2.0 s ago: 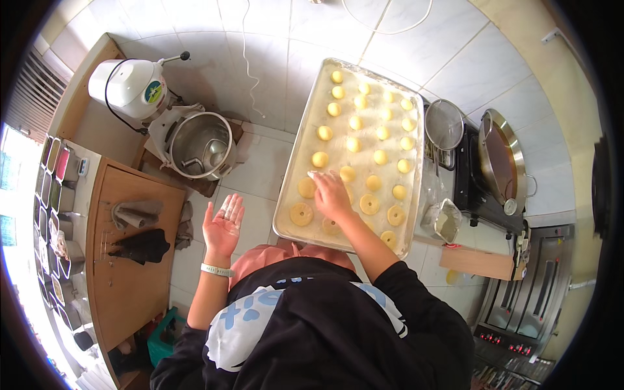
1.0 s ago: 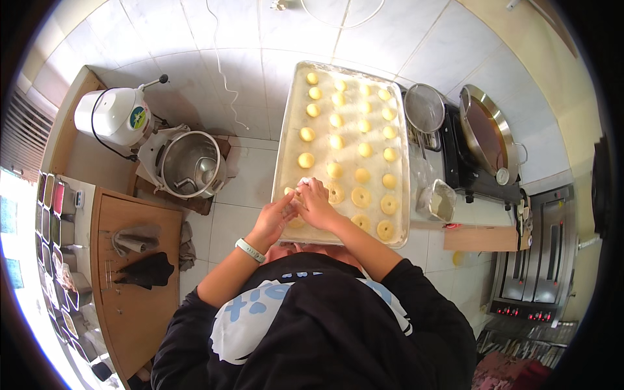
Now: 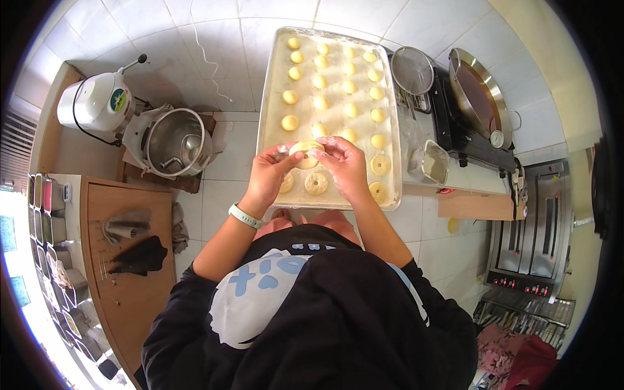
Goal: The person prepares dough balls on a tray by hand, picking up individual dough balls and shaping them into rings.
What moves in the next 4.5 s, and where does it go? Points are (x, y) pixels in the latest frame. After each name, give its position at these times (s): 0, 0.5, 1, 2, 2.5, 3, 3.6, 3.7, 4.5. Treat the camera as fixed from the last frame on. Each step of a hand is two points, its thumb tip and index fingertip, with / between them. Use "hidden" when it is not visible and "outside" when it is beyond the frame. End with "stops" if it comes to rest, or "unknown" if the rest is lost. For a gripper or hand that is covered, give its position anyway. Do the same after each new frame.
yellow dough piece: (306, 154) (300, 155) (299, 156) (300, 165) (284, 151) stops
left hand: (298, 153)/(300, 145) (292, 148)/(295, 147) (294, 145)/(299, 148) (298, 147)/(302, 156) (235, 145)/(242, 142) (235, 155)/(240, 153) (349, 140)/(369, 157) (347, 139)/(368, 155) (285, 146)/(298, 147)
right hand: (316, 154)/(316, 141) (313, 153)/(310, 142) (314, 154)/(310, 143) (311, 156)/(309, 141) (287, 153)/(287, 144) (436, 151)/(434, 149) (357, 177)/(367, 156) (359, 171)/(371, 152) (384, 151)/(388, 137)

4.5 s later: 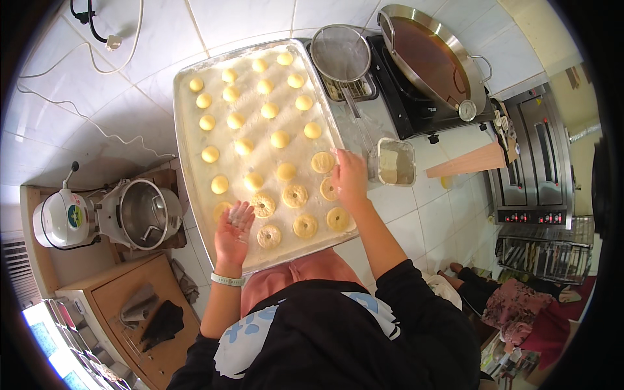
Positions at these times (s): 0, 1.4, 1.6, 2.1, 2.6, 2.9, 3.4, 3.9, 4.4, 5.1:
yellow dough piece: (323, 162) (323, 162) (323, 162) (323, 162) (323, 162) (323, 162) (318, 162) (322, 162) (321, 161) (265, 214)
left hand: (225, 210)/(240, 203) (272, 247)/(266, 237) (272, 247)/(267, 237) (246, 230)/(232, 216) (238, 224)/(225, 211) (238, 228)/(225, 215) (240, 230)/(225, 216) (240, 232)/(226, 218) (238, 234)/(230, 221) (258, 213)/(266, 212)
right hand: (333, 169)/(334, 150) (315, 224)/(309, 216) (315, 231)/(309, 225) (333, 212)/(329, 201) (338, 194)/(337, 182) (326, 180)/(329, 159) (315, 174)/(321, 150) (333, 167)/(329, 161) (325, 172)/(323, 162) (270, 229)/(273, 216)

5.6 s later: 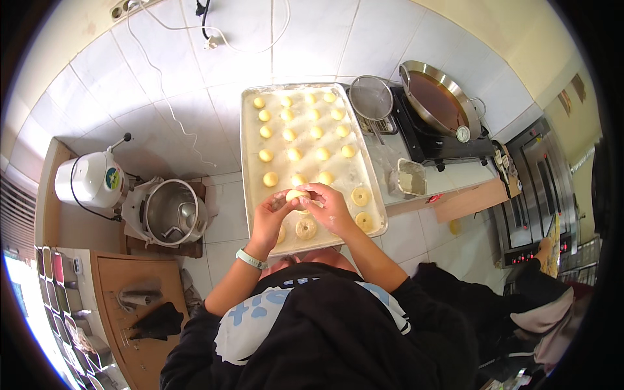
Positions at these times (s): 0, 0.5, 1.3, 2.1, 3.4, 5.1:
yellow dough piece: (297, 198) (294, 208) (302, 216) (314, 214) (352, 175) (352, 174)
left hand: (292, 200)/(294, 194) (288, 204)/(291, 201) (292, 204)/(297, 206) (307, 202)/(311, 207) (303, 192)/(304, 192) (245, 204)/(263, 200)
right hand: (302, 201)/(301, 188) (302, 206)/(299, 196) (308, 209)/(303, 201) (321, 208)/(318, 197) (360, 173)/(356, 167) (320, 192)/(324, 173)

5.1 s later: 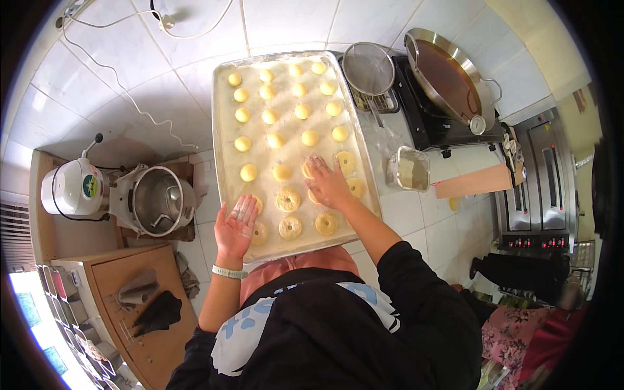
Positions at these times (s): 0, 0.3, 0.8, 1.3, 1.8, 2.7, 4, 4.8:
yellow dough piece: (310, 169) (312, 169) (311, 166) (285, 199) (272, 201) (272, 217) (279, 221) (296, 204)
left hand: (223, 204)/(244, 196) (226, 207)/(244, 199) (238, 209)/(255, 202) (277, 205)/(285, 203) (270, 202)/(279, 199) (263, 209)/(268, 202) (274, 205)/(280, 206) (287, 198)/(289, 199)
right hand: (308, 182)/(312, 159) (325, 174)/(319, 164) (317, 178)/(314, 169) (285, 213)/(289, 200) (281, 207)/(282, 192) (282, 214)/(277, 200) (289, 216)/(284, 202) (300, 202)/(294, 192)

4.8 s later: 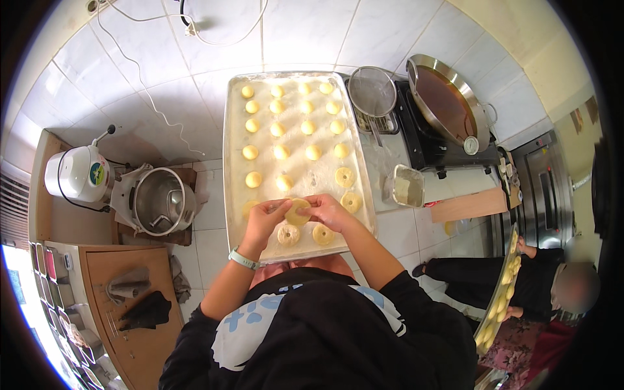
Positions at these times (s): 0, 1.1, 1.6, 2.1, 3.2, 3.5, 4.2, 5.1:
yellow dough piece: (297, 211) (315, 178) stops
yellow dough piece: (284, 182) (284, 182) (284, 184) (283, 184) (265, 207) (272, 207) (276, 216) (275, 222)
left hand: (289, 205)/(291, 206) (272, 193)/(289, 196) (210, 200)/(242, 192) (205, 214)/(227, 205) (265, 208)/(270, 208) (272, 208)/(278, 207) stops
right hand: (300, 210)/(295, 201) (374, 194)/(372, 190) (277, 203)/(279, 177) (291, 189)/(288, 174) (273, 221)/(276, 208) (278, 213)/(281, 197) (283, 211)/(281, 199) (280, 216)/(276, 204)

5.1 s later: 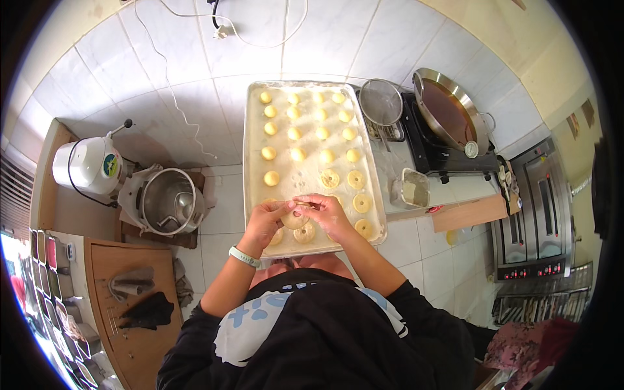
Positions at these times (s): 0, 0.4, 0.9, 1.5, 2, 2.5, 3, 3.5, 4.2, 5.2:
yellow dough piece: (294, 215) (295, 211) (293, 213) (299, 220) (299, 220) (296, 211) (305, 179) (301, 178) (301, 178) hidden
left hand: (290, 203)/(294, 205) (286, 201)/(290, 204) (285, 202)/(289, 203) (297, 209)/(298, 211) (298, 208)/(299, 210) (295, 204)/(296, 205) (264, 202)/(266, 199) (242, 203)/(248, 202) (259, 186)/(288, 190) (207, 231)/(219, 222)
right hand: (298, 211)/(294, 200) (303, 207)/(299, 197) (301, 211)/(298, 199) (302, 219)/(291, 205) (301, 218)/(290, 202) (302, 211)/(293, 192) (307, 184)/(304, 177) (404, 173)/(403, 172) (290, 208)/(288, 190) (284, 181)/(275, 177)

